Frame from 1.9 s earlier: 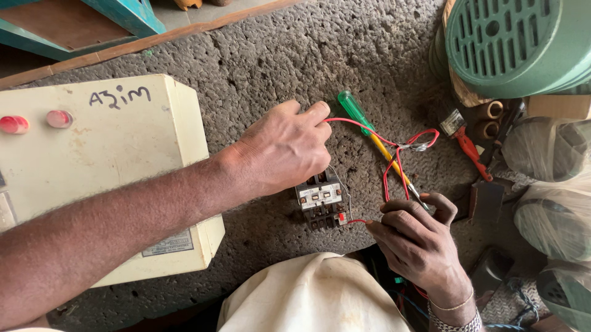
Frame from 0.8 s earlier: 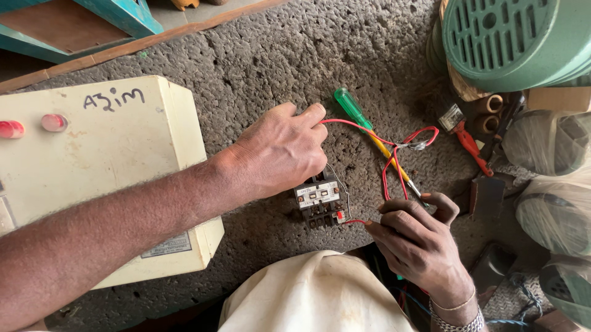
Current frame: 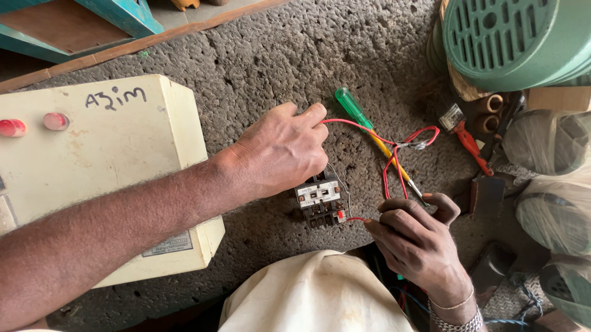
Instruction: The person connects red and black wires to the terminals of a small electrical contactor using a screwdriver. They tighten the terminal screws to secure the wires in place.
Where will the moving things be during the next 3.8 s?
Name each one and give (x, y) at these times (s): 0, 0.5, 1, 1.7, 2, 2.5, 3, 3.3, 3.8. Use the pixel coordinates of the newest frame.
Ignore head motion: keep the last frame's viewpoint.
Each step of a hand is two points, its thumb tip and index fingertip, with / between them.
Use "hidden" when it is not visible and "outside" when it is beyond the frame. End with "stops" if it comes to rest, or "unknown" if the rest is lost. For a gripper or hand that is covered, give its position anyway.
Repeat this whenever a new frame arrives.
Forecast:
left hand: (306, 160)/(295, 160) (306, 160)/(296, 160) (307, 159)/(296, 159) (307, 160)/(296, 159) (307, 159)/(297, 159) (307, 160)/(296, 159) (307, 159)/(295, 158) (313, 147)/(293, 149) (317, 153)/(304, 153)

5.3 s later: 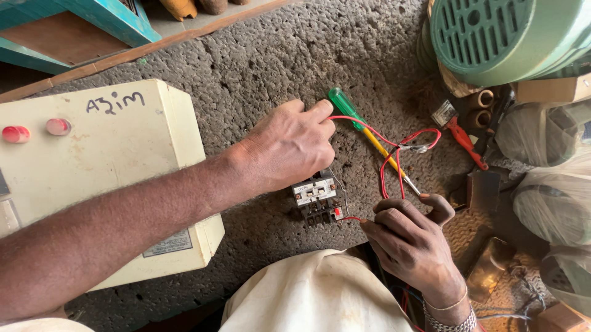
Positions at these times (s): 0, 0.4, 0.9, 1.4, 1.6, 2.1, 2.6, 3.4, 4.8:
left hand: (314, 151)/(303, 151) (313, 154)/(304, 154) (314, 153)/(303, 152) (314, 152)/(302, 153) (316, 151)/(303, 151) (314, 150)/(303, 150) (311, 149)/(299, 150) (312, 147)/(299, 150) (307, 142)/(292, 143)

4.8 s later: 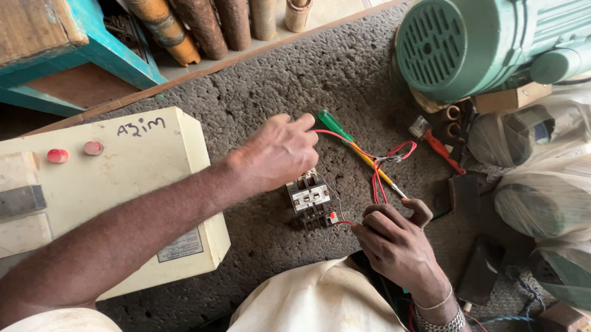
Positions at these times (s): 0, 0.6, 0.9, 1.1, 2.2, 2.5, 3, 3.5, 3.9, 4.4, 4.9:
left hand: (300, 157)/(287, 158) (301, 161)/(289, 163) (300, 161)/(289, 162) (300, 161)/(290, 162) (304, 147)/(290, 147) stops

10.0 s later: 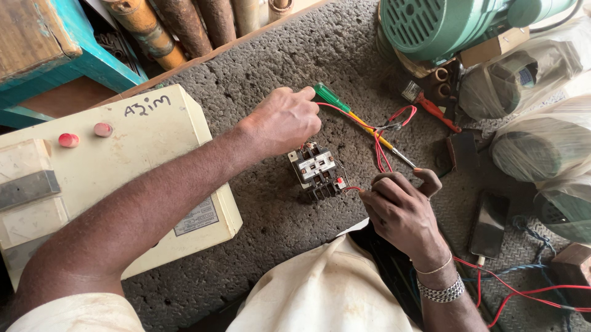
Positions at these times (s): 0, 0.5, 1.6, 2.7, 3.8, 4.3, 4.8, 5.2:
red twin-lead wire: (378, 129) (378, 130) (378, 130) (378, 130) (344, 87) (340, 90) (340, 92) (340, 97)
left hand: (305, 126)/(294, 129) (304, 126)/(293, 128) (305, 126)/(294, 129) (303, 124)/(292, 127) (296, 137)/(284, 146) (303, 136)/(302, 135) (304, 135)/(297, 139) (309, 134)/(301, 141)
right hand: (366, 205)/(360, 196) (367, 207)/(361, 197) (367, 206)/(361, 199) (370, 205)/(365, 198) (345, 148)/(327, 138) (331, 150)/(323, 141) (323, 151)/(318, 141) (321, 153)/(317, 144)

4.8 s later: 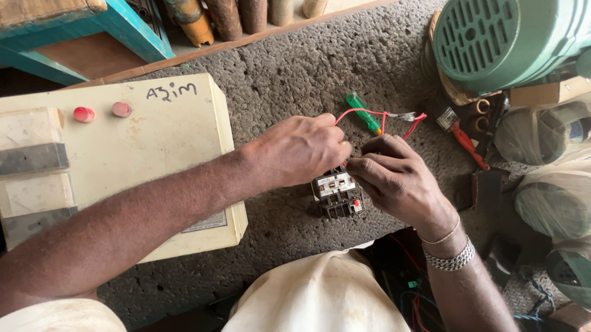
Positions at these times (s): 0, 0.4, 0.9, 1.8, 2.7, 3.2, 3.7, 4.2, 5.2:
green and yellow screwdriver: (380, 134) (380, 134) (380, 134) (380, 134) (380, 134) (402, 136) (499, 179) (500, 187) (470, 250)
red twin-lead wire: (383, 114) (382, 119) (386, 118) (399, 118) (408, 116) (414, 121) (408, 118) (406, 124) (407, 125)
left hand: (332, 150)/(323, 154) (337, 150)/(327, 155) (339, 150)/(326, 157) (326, 156)/(320, 163) (334, 149)/(323, 156) (332, 154)/(323, 160) (333, 147)/(318, 157) (338, 145)/(318, 158) (347, 151)/(323, 154)
right hand: (351, 176)/(348, 167) (348, 178)/(346, 169) (350, 178)/(349, 169) (424, 183)/(433, 173) (412, 161)/(413, 154) (437, 168)/(443, 165) (556, 221)/(562, 216) (489, 182)/(493, 177) (395, 218)/(407, 199)

